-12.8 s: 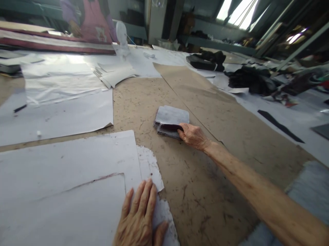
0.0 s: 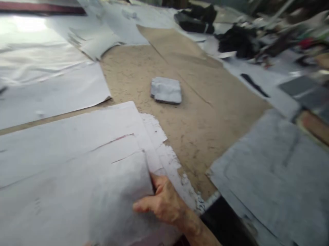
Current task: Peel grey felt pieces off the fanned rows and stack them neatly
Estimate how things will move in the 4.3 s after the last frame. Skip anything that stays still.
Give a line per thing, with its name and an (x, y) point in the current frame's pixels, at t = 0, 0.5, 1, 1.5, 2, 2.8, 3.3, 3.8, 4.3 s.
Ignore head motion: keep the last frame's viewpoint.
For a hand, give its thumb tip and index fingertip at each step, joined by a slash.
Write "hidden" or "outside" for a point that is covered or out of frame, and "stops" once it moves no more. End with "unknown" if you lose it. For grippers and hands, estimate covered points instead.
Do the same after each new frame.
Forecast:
stack of grey felt pieces with maroon backing: (123, 202) (128, 198) (131, 195) (129, 200) (129, 206) (123, 211) (123, 210) (121, 214) (124, 211)

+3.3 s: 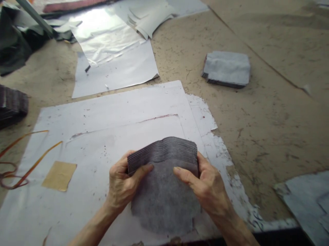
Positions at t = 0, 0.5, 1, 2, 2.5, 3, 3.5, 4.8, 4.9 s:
stack of grey felt pieces with maroon backing: (163, 183) (162, 185) (164, 184) (153, 156) (151, 161) (148, 161) (147, 158) (153, 146) (152, 147)
left hand: (150, 166)/(146, 163) (147, 169)/(146, 166) (146, 162)/(146, 152) (143, 144)/(141, 136) (138, 137)/(139, 130) (137, 143)/(139, 133) (135, 139)/(138, 126) (142, 137)/(137, 127) (141, 141)/(135, 131)
right hand: (177, 164)/(179, 156) (178, 168)/(180, 160) (177, 165)/(176, 155) (165, 138)/(163, 131) (164, 139)/(159, 132) (166, 141)/(160, 132) (164, 142)/(157, 131) (166, 133)/(168, 121) (164, 135)/(169, 120)

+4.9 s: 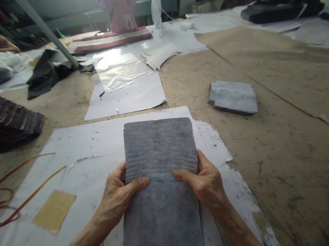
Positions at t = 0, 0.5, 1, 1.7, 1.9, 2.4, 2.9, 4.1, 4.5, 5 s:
stack of grey felt pieces with maroon backing: (161, 183) (155, 190) (154, 194) (159, 201) (155, 199) (154, 196) (154, 188) (150, 198) (154, 199) (156, 207)
left hand: (149, 177)/(142, 161) (140, 184)/(119, 166) (155, 213)/(139, 183) unknown
right hand: (175, 169)/(178, 150) (170, 173)/(182, 149) (162, 206)/(162, 175) (174, 176)/(183, 160) (171, 171)/(181, 155) (170, 168)/(169, 153) (171, 158)/(170, 144) (139, 231)/(141, 186) outside/(142, 228) unknown

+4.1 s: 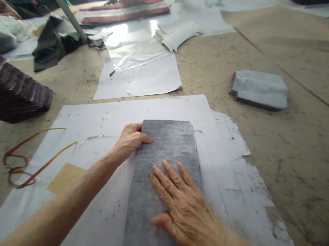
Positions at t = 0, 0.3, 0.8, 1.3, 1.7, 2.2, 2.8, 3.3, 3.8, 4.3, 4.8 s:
stack of grey felt pieces with maroon backing: (164, 181) (166, 183) (167, 190) (165, 186) (166, 176) (162, 159) (162, 157) (162, 157) (163, 153) stops
left hand: (154, 139)/(154, 133) (154, 139)/(154, 133) (153, 139)/(154, 134) (154, 140)/(155, 133) (151, 138)/(149, 128) (151, 117)/(150, 116) (148, 109)/(144, 115) (149, 116)/(150, 109) (152, 118)/(144, 117) (147, 116)/(136, 119) (147, 116)/(141, 120)
right hand: (154, 209)/(156, 168) (157, 244)/(154, 207) unknown

